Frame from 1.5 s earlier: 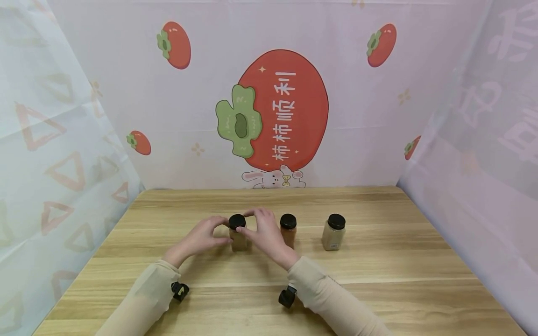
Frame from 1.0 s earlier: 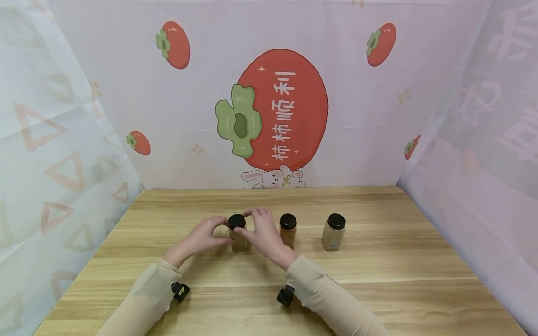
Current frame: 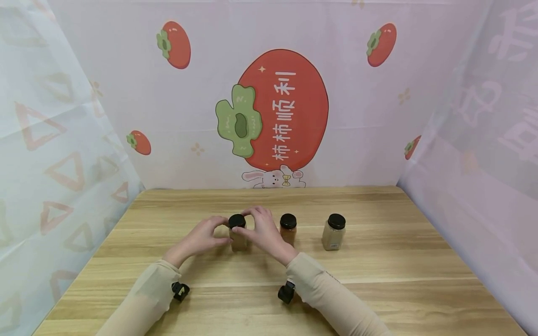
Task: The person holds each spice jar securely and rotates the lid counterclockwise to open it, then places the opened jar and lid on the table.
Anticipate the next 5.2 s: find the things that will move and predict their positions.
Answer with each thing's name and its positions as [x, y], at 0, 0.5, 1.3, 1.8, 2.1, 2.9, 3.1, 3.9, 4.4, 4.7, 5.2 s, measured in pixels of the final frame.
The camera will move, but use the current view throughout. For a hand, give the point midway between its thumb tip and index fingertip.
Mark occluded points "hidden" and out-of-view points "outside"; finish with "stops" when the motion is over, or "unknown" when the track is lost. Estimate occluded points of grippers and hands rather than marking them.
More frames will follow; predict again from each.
black screw-on spice jar lid: [237, 221] [237, 218] [239, 215] [241, 214] [242, 212] [243, 210] [243, 210] [242, 210] [242, 214] stops
right hand: [237, 223] [236, 220] [239, 217] [241, 214] [243, 214] [244, 213] [245, 212] [244, 212] [243, 217] stops

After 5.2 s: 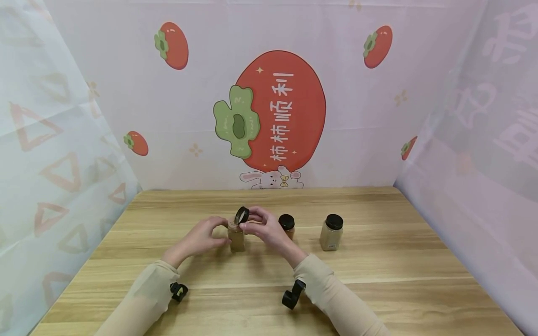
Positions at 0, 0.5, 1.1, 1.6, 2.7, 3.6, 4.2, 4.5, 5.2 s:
black screw-on spice jar lid: [242, 216] [242, 221] [241, 234] [240, 243] [236, 259] [236, 267] [232, 272] stops
right hand: [241, 221] [239, 227] [239, 238] [237, 247] [236, 263] [236, 271] [236, 273] [239, 271] [253, 264]

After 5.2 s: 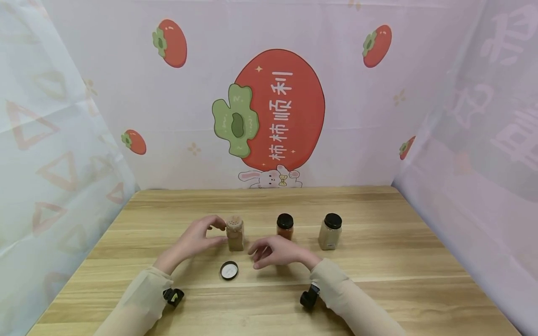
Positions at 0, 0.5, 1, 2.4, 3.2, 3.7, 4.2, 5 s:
left hand: [226, 234] [226, 237] [233, 242] [272, 236] [278, 230] stops
right hand: [252, 263] [262, 261] [275, 258] [295, 224] [287, 220] stops

